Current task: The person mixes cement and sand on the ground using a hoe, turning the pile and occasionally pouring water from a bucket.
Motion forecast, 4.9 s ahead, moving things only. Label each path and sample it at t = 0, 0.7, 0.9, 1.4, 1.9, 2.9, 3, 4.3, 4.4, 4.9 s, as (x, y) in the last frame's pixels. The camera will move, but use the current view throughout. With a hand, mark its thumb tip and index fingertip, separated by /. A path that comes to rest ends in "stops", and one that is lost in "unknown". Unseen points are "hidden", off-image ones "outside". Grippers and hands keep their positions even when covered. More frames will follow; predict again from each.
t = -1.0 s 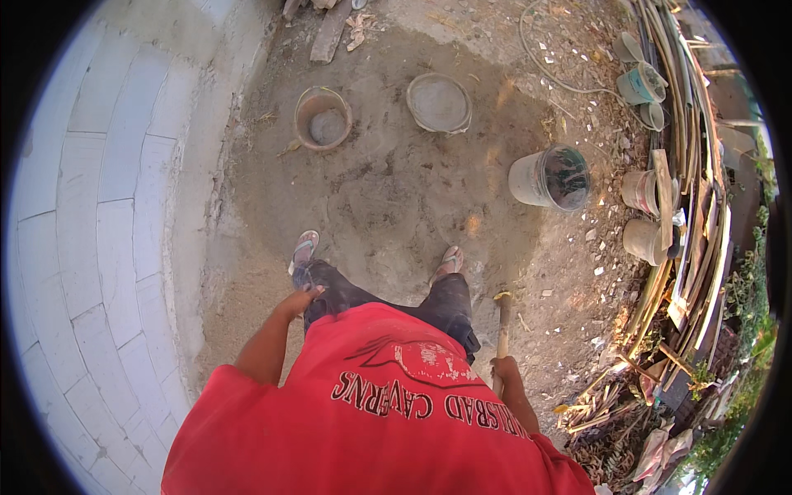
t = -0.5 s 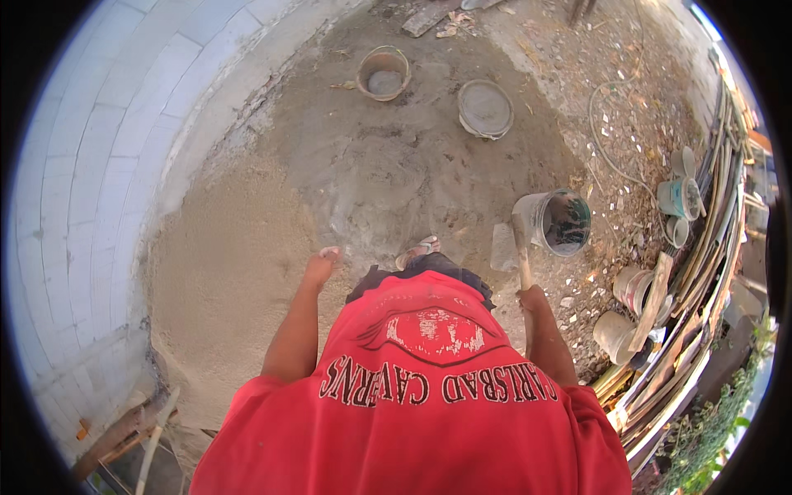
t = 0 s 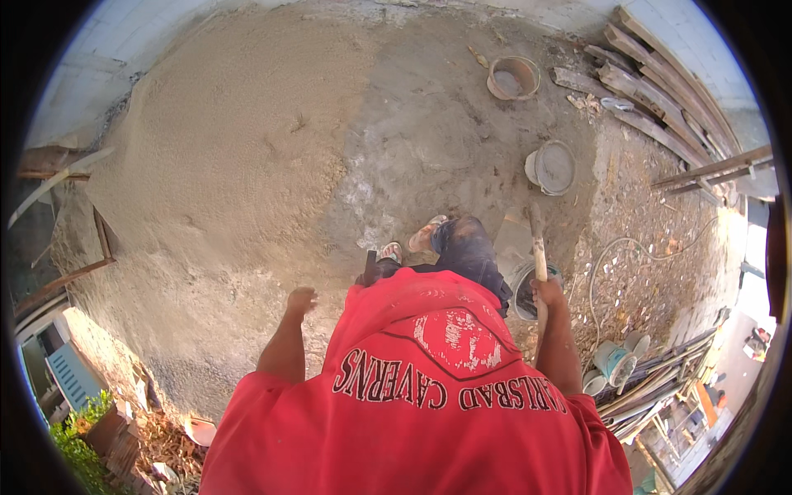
wooden-handled hoe: (540, 257) (535, 194) (531, 160) (488, 73) (455, 76) (534, 65) (533, 67) (404, 122) (419, 128) (461, 99)
left hand: (307, 290)/(307, 289) (474, 230)/(462, 229) (527, 203)/(515, 199) (540, 106)/(536, 119) (476, 101)/(485, 109) (568, 103)/(556, 103) (561, 111)/(547, 108) (465, 142)/(467, 150) (479, 151)/(482, 157) (500, 86)/(502, 92)
right hand: (526, 278)/(528, 284) (538, 208)/(541, 208) (532, 174)/(536, 179) (488, 79)/(494, 86) (448, 93)/(454, 98) (527, 76)/(531, 81) (525, 80)/(529, 85) (402, 130)/(414, 136) (421, 137)/(431, 145) (445, 108)/(449, 115)

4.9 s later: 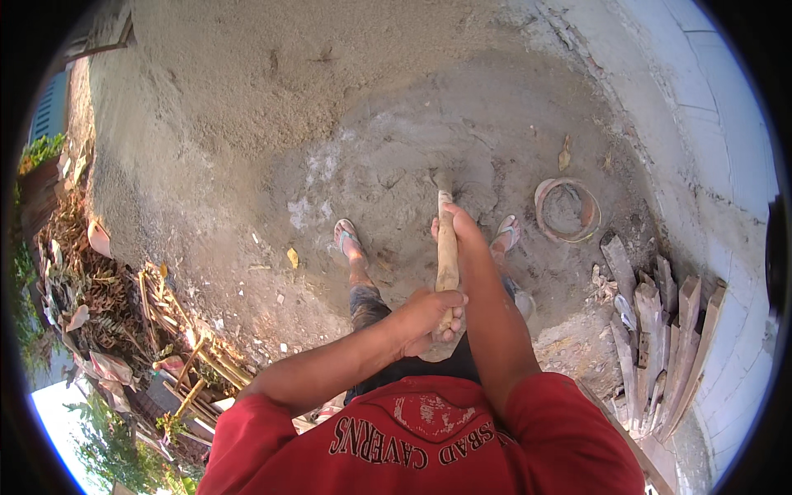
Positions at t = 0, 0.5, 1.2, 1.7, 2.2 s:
wooden-handled hoe: (447, 233) (580, 275) (569, 256) (440, 177) (505, 181)
left hand: (466, 299)/(460, 305) (587, 378)/(577, 375) (458, 292)/(457, 274) (384, 233)/(368, 224) (493, 192)/(490, 176)
right hand: (442, 206)/(440, 214) (563, 241)/(558, 247) (556, 242)/(554, 248) (513, 314)/(515, 312) (497, 356)/(495, 356)

